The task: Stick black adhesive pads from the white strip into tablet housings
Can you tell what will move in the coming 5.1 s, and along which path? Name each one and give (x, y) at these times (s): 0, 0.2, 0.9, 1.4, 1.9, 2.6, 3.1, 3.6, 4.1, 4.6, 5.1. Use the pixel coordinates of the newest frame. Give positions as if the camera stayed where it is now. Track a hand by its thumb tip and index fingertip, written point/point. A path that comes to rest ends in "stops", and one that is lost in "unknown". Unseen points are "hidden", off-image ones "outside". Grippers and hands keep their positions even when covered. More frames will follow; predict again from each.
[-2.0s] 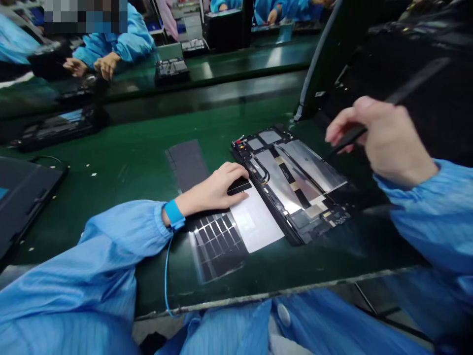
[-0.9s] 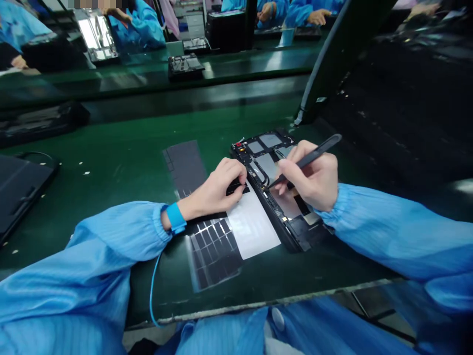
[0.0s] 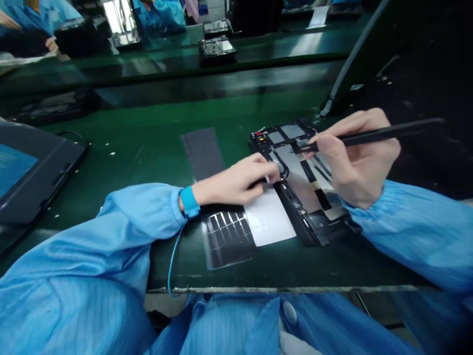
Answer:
black tweezers: (370, 136) (281, 147) (229, 157) (299, 112) (286, 142) (285, 142) (286, 138) (287, 137) (336, 133) (344, 132) (329, 123)
open black tablet housing: (303, 179) (303, 179) (303, 179) (303, 179) (303, 179) (303, 179) (303, 179) (303, 179) (317, 183) (347, 150) (211, 95)
small black adhesive pad: hidden hidden (219, 186) (277, 163) (277, 175) (279, 177) hidden hidden hidden hidden hidden
left hand: (254, 180)/(267, 182) (226, 160)/(223, 158) (218, 183)/(218, 171) (233, 167)/(221, 163) (264, 198)/(266, 190) (260, 198)/(266, 204) (261, 202)/(263, 210) (275, 228)/(282, 223) (283, 166)/(256, 180) (321, 110)/(284, 116) (210, 81)/(207, 81)
right hand: (316, 143)/(321, 148) (255, 163)/(261, 164) (217, 164)/(221, 166) (273, 119)/(283, 130) (273, 139)/(279, 149) (274, 140)/(281, 148) (276, 133)/(280, 143) (275, 132)/(278, 143) (329, 121)/(338, 136) (337, 116)/(343, 132) (316, 128)/(330, 142)

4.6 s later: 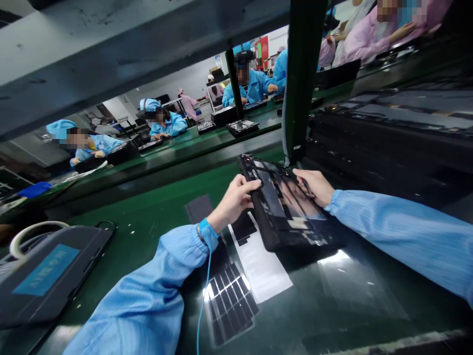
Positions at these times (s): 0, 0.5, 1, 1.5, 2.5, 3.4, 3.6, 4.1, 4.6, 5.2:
black tweezers: (302, 180) (288, 177) (269, 180) (252, 208) stops
open black tablet housing: (290, 202) (203, 176) (135, 200) stops
left hand: (262, 182)/(245, 186) (202, 167)/(200, 166) (254, 204)/(250, 204) (259, 234)/(250, 238) stops
right hand: (291, 171)/(301, 181) (281, 182)/(296, 189) (262, 187)/(270, 192) (250, 210)/(257, 212) stops

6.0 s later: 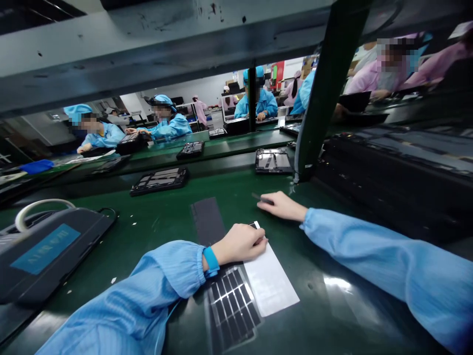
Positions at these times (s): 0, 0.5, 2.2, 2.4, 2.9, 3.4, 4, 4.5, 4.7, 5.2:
black tweezers: (263, 199) (277, 168) hidden (383, 222) (271, 227) (274, 229) (311, 231) (310, 231) (309, 233) (307, 204)
open black tablet housing: (274, 161) (266, 161) (309, 247) stops
small black adhesive pad: hidden hidden hidden hidden (255, 244) (260, 252) (284, 248) (282, 245) (282, 246) hidden
left hand: (264, 240)/(256, 244) (264, 240)/(255, 244) (251, 242)/(247, 242) (252, 245)/(249, 243) (253, 246)/(251, 242) (254, 246)/(249, 242) (268, 247)/(271, 247) (266, 251)/(271, 251) (265, 251)/(270, 253) (257, 245)/(264, 249)
right hand: (259, 202)/(265, 207) (274, 173)/(279, 170) unknown

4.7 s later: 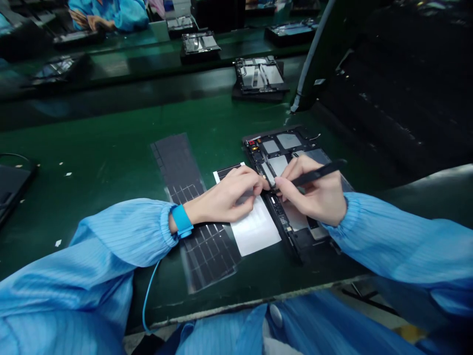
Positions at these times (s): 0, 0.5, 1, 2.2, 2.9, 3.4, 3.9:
black tweezers: (309, 176) (337, 130) (210, 190) (277, 152) (268, 151) (268, 151) (272, 146)
small black adhesive pad: hidden hidden (197, 218) (274, 188) (268, 186) (268, 186) hidden
left hand: (248, 198)/(255, 200) (239, 193)/(247, 196) (198, 209)/(199, 193) (234, 175)/(226, 174) (255, 209)/(253, 210) (252, 206)/(257, 210) (251, 214)/(259, 215)
right hand: (276, 185)/(288, 194) (271, 155)/(280, 156) (193, 209)/(201, 206) (262, 153)/(272, 161) (258, 154)/(263, 160) (258, 155)/(262, 160) (259, 148)/(264, 155)

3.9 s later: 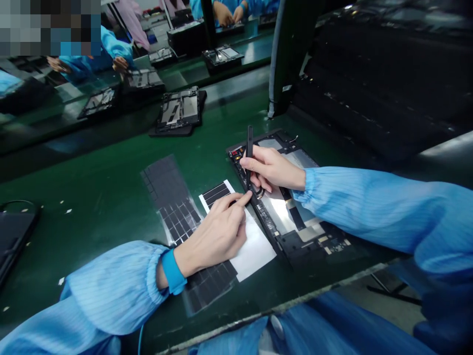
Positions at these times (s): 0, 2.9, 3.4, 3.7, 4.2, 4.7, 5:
black tweezers: (249, 158) (271, 159) (276, 115) (301, 131) (338, 153) (241, 200) (246, 194)
open black tablet housing: (180, 109) hidden (198, 101) (274, 136) (303, 182) (279, 188) (279, 188)
right hand: (237, 162)/(245, 166) (256, 173)/(264, 175) (264, 99)/(259, 125) (300, 108)/(284, 134) (322, 166)/(327, 169) (225, 218)/(226, 217) (232, 216)/(231, 211)

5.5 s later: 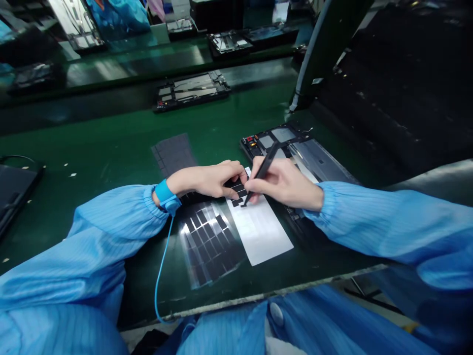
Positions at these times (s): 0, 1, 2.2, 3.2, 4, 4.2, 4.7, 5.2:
black tweezers: (261, 173) (314, 168) (209, 181) (275, 147) (275, 145) stops
small black adhesive pad: (242, 205) (277, 181) hidden hidden hidden hidden hidden hidden
small black adhesive pad: hidden hidden (200, 212) (274, 178) (273, 180) (272, 178) hidden hidden
left hand: (239, 199)/(245, 187) (248, 194)/(267, 181) (195, 205)/(200, 183) (260, 199)/(256, 194) (258, 205)/(259, 212) (259, 206)/(259, 212) (262, 211)/(266, 214) (268, 212)/(262, 216)
right hand: (247, 188)/(258, 187) (280, 175)/(292, 183) (194, 200)/(202, 197) (261, 152)/(271, 160) (264, 148)/(269, 155) (265, 149)/(269, 155) stops

